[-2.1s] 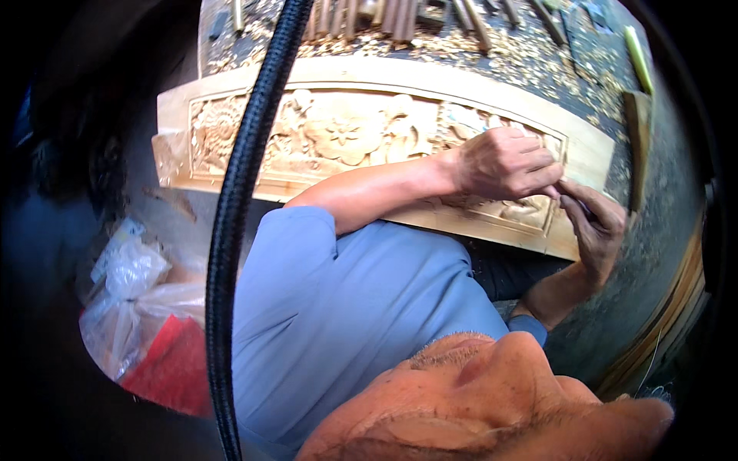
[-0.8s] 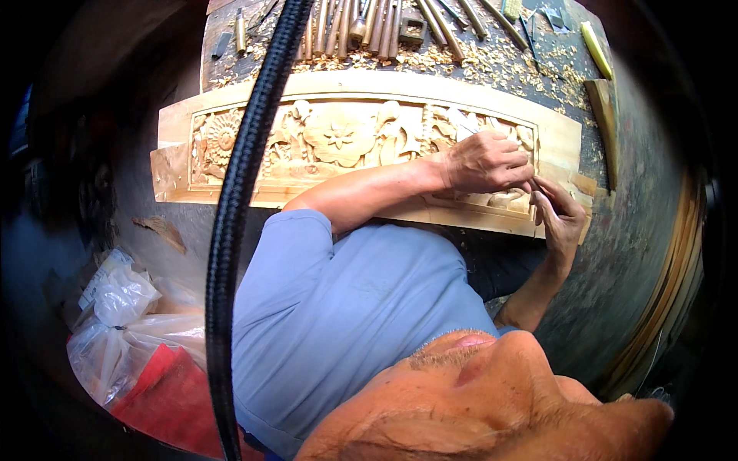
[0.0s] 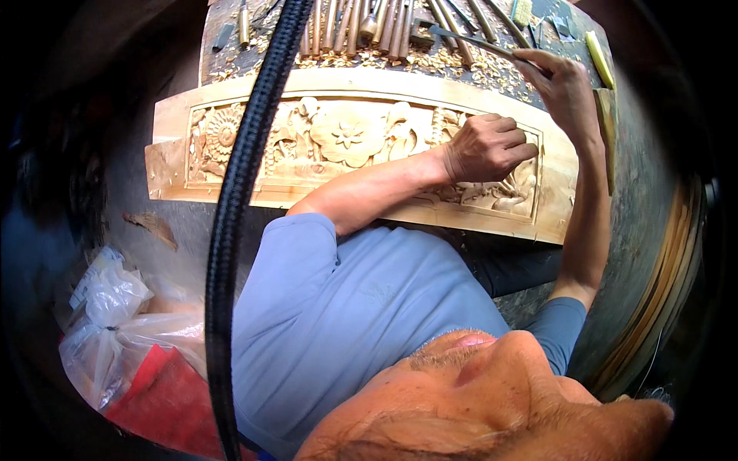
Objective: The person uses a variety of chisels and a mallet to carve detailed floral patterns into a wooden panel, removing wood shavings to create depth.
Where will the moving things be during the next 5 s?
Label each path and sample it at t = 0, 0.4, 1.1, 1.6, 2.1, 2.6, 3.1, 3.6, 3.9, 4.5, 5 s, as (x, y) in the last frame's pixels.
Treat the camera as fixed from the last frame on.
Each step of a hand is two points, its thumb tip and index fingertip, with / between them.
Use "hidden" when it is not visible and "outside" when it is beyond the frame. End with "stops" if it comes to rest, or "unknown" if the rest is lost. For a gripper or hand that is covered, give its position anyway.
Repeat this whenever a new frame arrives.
flat chisel with dark wooden handle: (490, 48) (488, 36) (586, 226) (545, 208) (521, 220) (516, 206) (517, 216) (518, 211) (517, 208) (520, 204) (515, 200)
left hand: (521, 154)/(530, 151) (521, 160)/(528, 161) (530, 203)/(541, 158) (535, 242)/(561, 227) (531, 286)/(543, 268) (533, 280)/(523, 251) (531, 290)/(538, 269) (535, 282)/(540, 261) (536, 281)/(540, 260) (538, 281)/(539, 259) (534, 278)/(533, 253)
right hand: (517, 63)/(517, 52) (512, 41)/(511, 38) (577, 251)/(579, 241) (537, 247)/(539, 235) (509, 308)/(520, 295) (513, 303)/(525, 287) (538, 297)/(544, 283) (542, 290)/(550, 277) (542, 288)/(549, 275) (545, 290)/(551, 275) (540, 283)/(545, 271)

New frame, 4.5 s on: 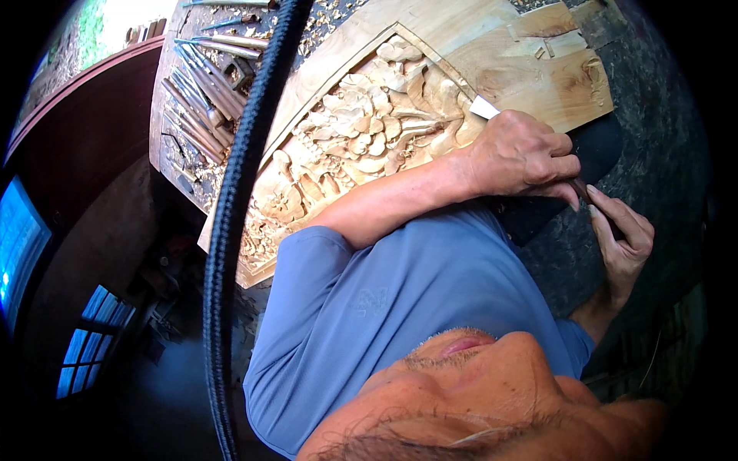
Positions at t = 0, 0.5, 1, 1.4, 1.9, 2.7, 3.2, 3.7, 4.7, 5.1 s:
flat chisel with dark wooden handle: (489, 112) (482, 108) (476, 105) (480, 106) (490, 103) (458, 102) (461, 94) (462, 91) (464, 89) (459, 80)
left hand: (571, 207)/(559, 171) (568, 201)/(548, 165) (564, 195)/(539, 159) (564, 193)/(537, 161) (559, 200)/(541, 169) (513, 197)/(516, 173) (521, 189)/(528, 168) (532, 192)/(547, 165) (541, 191)/(560, 164) (547, 184)/(556, 156)
right hand: (596, 207)/(592, 185) (586, 199)/(582, 180) (588, 198)/(589, 171) (653, 251)/(614, 184) (571, 205)/(578, 185) (543, 220)/(540, 192) (552, 210)/(550, 185) (570, 206)/(565, 180) (585, 204)/(579, 176) (579, 197)/(574, 170)

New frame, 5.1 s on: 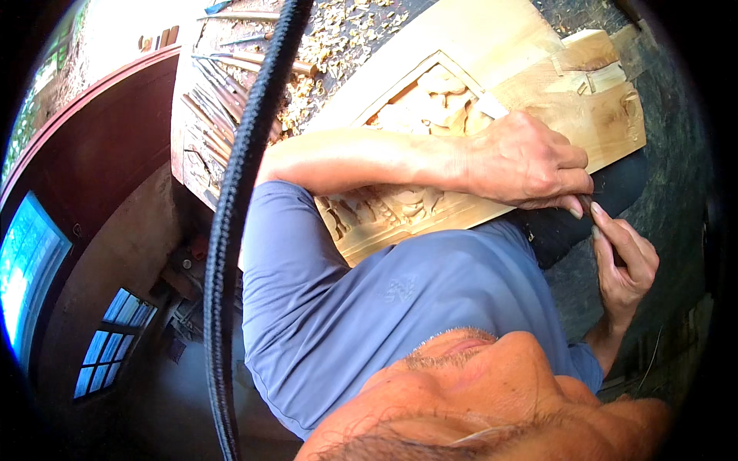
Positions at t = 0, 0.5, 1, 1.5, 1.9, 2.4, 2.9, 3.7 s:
left hand: (572, 217)/(582, 191) (565, 221)/(587, 194) (569, 223)/(571, 193) (564, 217)/(550, 187) (564, 221)/(546, 186) (563, 217)/(544, 184) (557, 213)/(540, 182) (561, 211)/(538, 178)
right hand: (598, 228)/(596, 205) (602, 228)/(601, 207) (590, 229)/(591, 209) (576, 230)/(576, 214) (576, 229)/(574, 210) (571, 226)/(572, 212) (570, 221)/(568, 202) (569, 219)/(566, 203)

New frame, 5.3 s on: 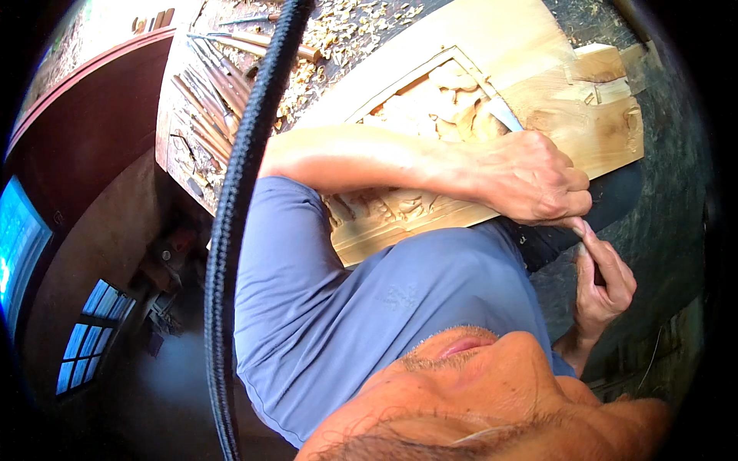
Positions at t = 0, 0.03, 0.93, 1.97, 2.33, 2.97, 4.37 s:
flat chisel with dark wooden handle: (510, 120) (509, 117) (510, 122) (502, 111) (500, 110) (496, 104) (507, 115)
left hand: (574, 229)/(558, 195) (575, 227)/(558, 193) (568, 233)/(581, 207) (565, 238)/(564, 194) (565, 233)/(559, 191) (567, 227)/(564, 186) (569, 212)/(564, 194)
right hand: (582, 239)/(582, 222) (582, 237)/(582, 221) (596, 244)/(595, 219) (588, 226)/(588, 204) (586, 224)/(585, 204) (584, 215)/(584, 193) (584, 227)/(584, 208)

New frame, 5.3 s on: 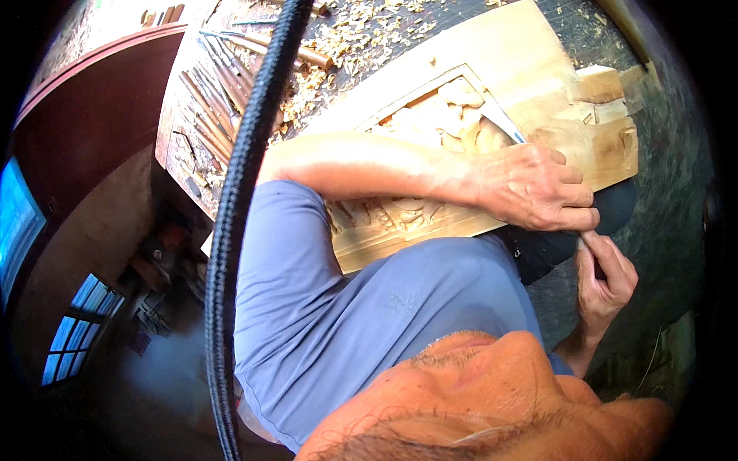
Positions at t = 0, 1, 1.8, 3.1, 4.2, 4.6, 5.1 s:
flat chisel with dark wooden handle: (514, 134) (503, 123) (501, 117) (514, 134) (499, 102) (509, 135) (509, 136)
left hand: (567, 222)/(572, 213) (560, 210)/(565, 204) (548, 208)/(560, 198) (560, 221)/(564, 216) (553, 202)/(564, 190) (556, 222)/(572, 216) (559, 222)/(584, 221)
right hand: (581, 243)/(583, 229) (574, 233)/(577, 217) (567, 225)/(571, 210) (575, 241)/(578, 229) (571, 219)/(573, 202) (571, 241)/(574, 229) (574, 241)/(577, 230)

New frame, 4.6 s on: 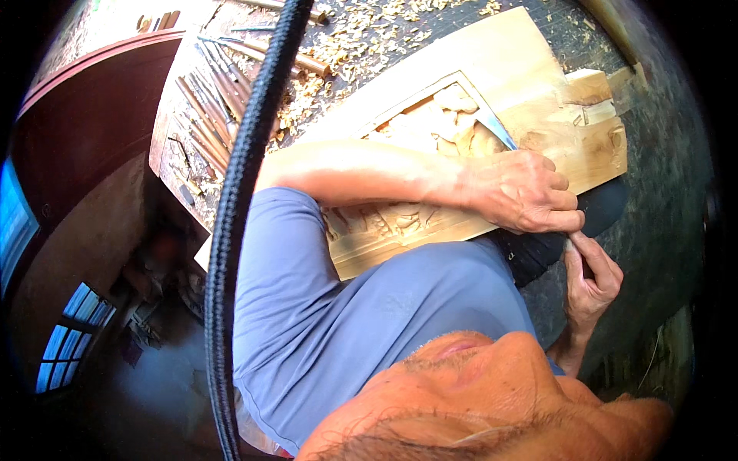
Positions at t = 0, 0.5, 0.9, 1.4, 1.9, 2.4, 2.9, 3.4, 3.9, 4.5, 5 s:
flat chisel with dark wooden handle: (505, 137) (505, 138) (509, 141) (503, 132) (499, 127) (506, 136) (503, 133) (507, 136) (510, 135) (507, 127) (497, 120)
left hand: (553, 224)/(570, 218) (557, 223)/(582, 222) (556, 226)/(566, 221) (553, 220)/(559, 214) (552, 208)/(565, 200) (561, 223)/(568, 213) (557, 215)/(562, 208) (557, 221)/(567, 215) (562, 219)/(582, 216) (555, 218)/(567, 208) (548, 214)/(562, 201)
right hand: (570, 243)/(572, 230) (573, 242)/(575, 231) (569, 244)/(573, 234) (566, 234)/(570, 224) (568, 225)/(571, 213) (572, 238)/(574, 226) (571, 233)/(573, 222) (571, 239)/(573, 227) (576, 236)/(578, 226) (574, 230)/(576, 222) (567, 221)/(569, 211)

